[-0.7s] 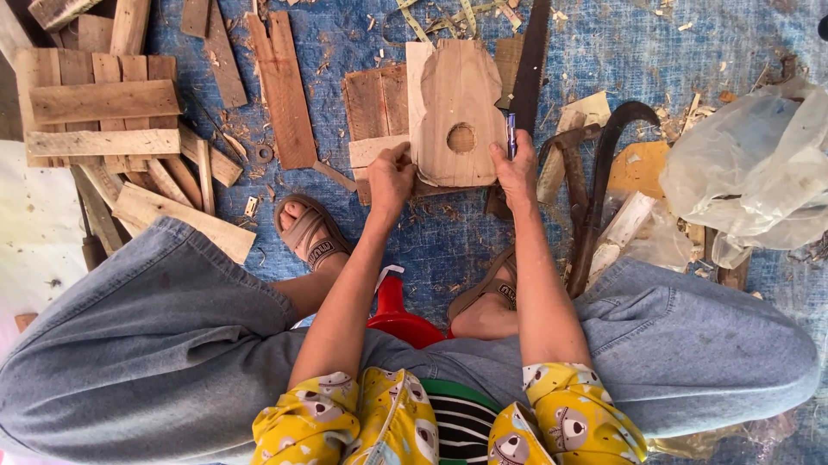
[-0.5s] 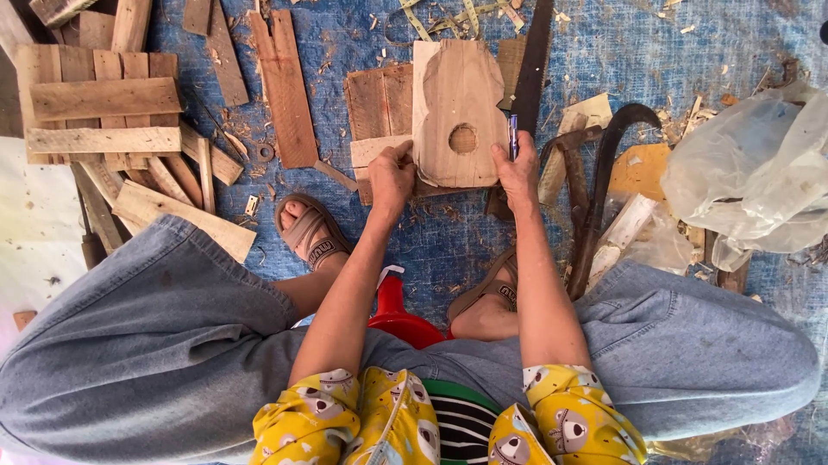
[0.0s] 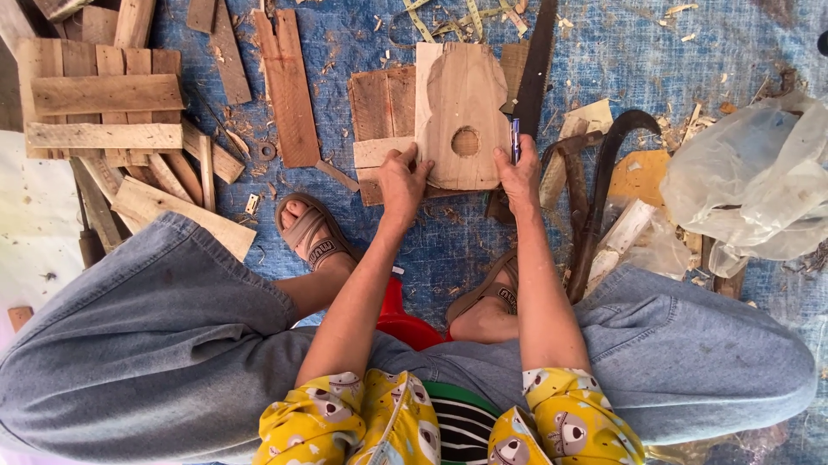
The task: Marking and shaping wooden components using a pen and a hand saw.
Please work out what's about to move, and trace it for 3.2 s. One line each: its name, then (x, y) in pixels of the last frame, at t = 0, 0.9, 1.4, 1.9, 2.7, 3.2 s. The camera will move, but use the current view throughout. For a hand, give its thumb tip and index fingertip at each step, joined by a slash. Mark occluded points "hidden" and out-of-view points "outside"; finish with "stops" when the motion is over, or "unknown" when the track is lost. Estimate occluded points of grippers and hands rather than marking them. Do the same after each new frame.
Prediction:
left hand: (430, 162)/(417, 145) (429, 165)/(418, 148) (428, 164)/(416, 149) (428, 164)/(415, 148) (429, 165)/(414, 140) (441, 178)/(442, 166)

